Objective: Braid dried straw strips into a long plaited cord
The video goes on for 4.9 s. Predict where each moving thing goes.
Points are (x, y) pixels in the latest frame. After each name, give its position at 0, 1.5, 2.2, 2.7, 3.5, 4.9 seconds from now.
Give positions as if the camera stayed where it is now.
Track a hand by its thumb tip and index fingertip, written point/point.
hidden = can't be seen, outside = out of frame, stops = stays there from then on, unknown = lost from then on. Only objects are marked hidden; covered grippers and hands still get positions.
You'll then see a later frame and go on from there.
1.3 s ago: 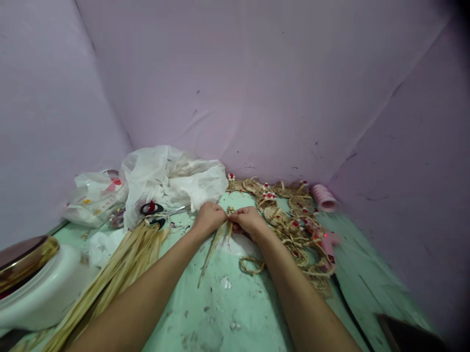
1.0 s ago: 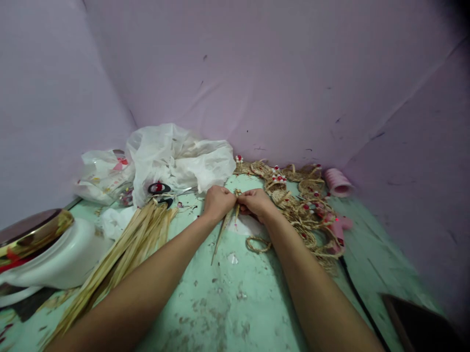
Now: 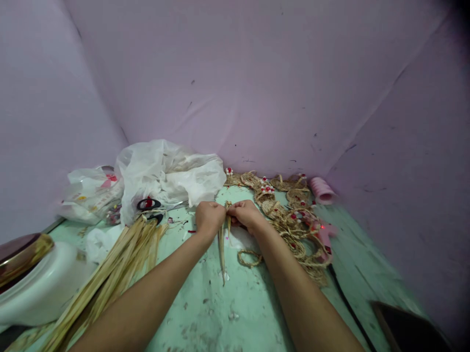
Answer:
left hand: (220, 210)/(224, 212) (156, 177)/(144, 180) (211, 211)/(214, 213) (220, 214)/(219, 217) (225, 212)/(224, 214) (225, 211)/(223, 216)

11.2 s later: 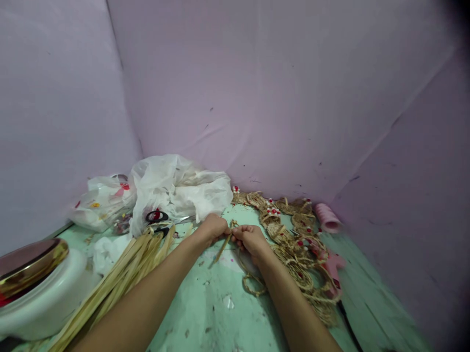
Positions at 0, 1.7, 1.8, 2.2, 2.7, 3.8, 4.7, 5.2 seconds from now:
single dried straw strip: hidden (183, 242) (183, 242) (183, 242) hidden hidden (174, 254) (176, 247)
right hand: (232, 231)/(233, 236) (233, 230)/(234, 235) (233, 230)/(234, 236) (234, 233)/(234, 234) (234, 231)/(237, 235) (236, 241)/(234, 246) (188, 225)/(191, 232) (181, 223)/(183, 226)

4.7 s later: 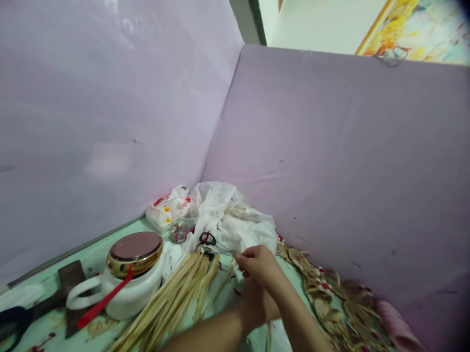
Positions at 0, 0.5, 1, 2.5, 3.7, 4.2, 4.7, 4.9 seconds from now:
single dried straw strip: (222, 284) (223, 276) (297, 307) (302, 350) outside outside (294, 338) (292, 339)
right hand: (240, 258)/(241, 267) (231, 252)/(233, 257) (305, 296)/(310, 307) (281, 290)/(281, 292) (278, 287)/(272, 287) (278, 288)/(276, 297) (278, 295)/(279, 297) (277, 294)/(279, 297)

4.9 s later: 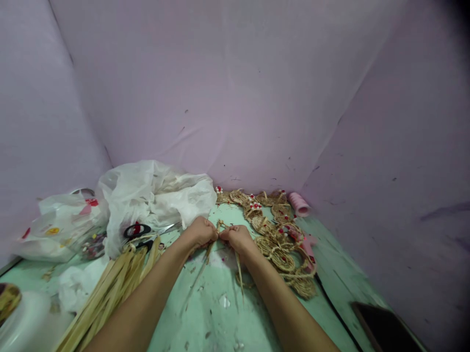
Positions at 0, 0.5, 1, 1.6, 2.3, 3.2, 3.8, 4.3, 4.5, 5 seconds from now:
single dried straw strip: (238, 263) (237, 267) (242, 261) (251, 263) (210, 258) (210, 263) (207, 265) (208, 264) (208, 264) (202, 264)
left hand: (216, 238)/(217, 239) (222, 246)/(222, 244) unknown

